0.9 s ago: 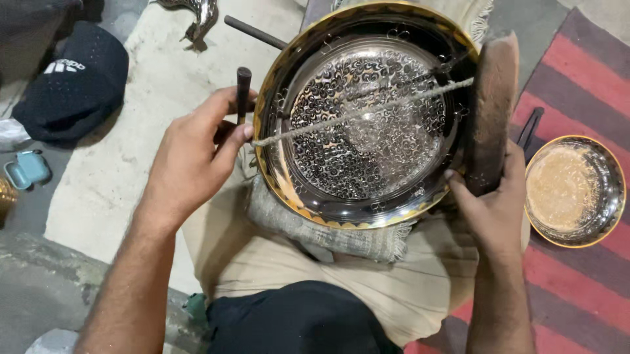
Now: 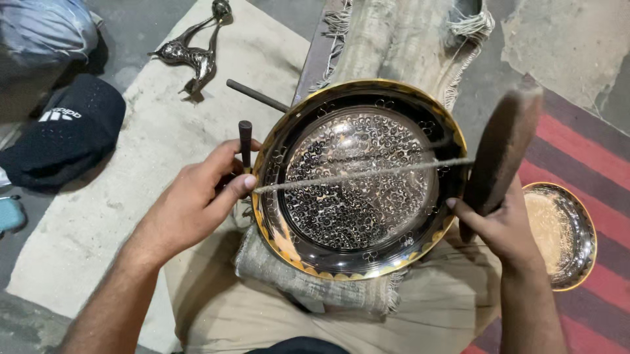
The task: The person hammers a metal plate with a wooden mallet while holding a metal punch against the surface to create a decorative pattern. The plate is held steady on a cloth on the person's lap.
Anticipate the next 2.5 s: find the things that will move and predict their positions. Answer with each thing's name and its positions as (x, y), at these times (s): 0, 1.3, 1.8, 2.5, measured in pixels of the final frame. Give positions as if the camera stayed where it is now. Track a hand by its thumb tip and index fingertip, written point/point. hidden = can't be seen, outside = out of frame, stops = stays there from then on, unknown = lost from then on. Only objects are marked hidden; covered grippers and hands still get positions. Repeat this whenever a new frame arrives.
wooden mallet: (500, 160) (456, 264) (412, 255) (421, 219)
dark metal punch: (245, 147) (352, 242) (356, 242) hidden
left hand: (252, 175)/(253, 142) (349, 262)/(357, 226) (349, 261)/(357, 228) (340, 249)/(335, 219)
right hand: (451, 203)/(478, 160) (426, 296)/(446, 279) (430, 300)/(441, 254) (460, 262)/(452, 209)

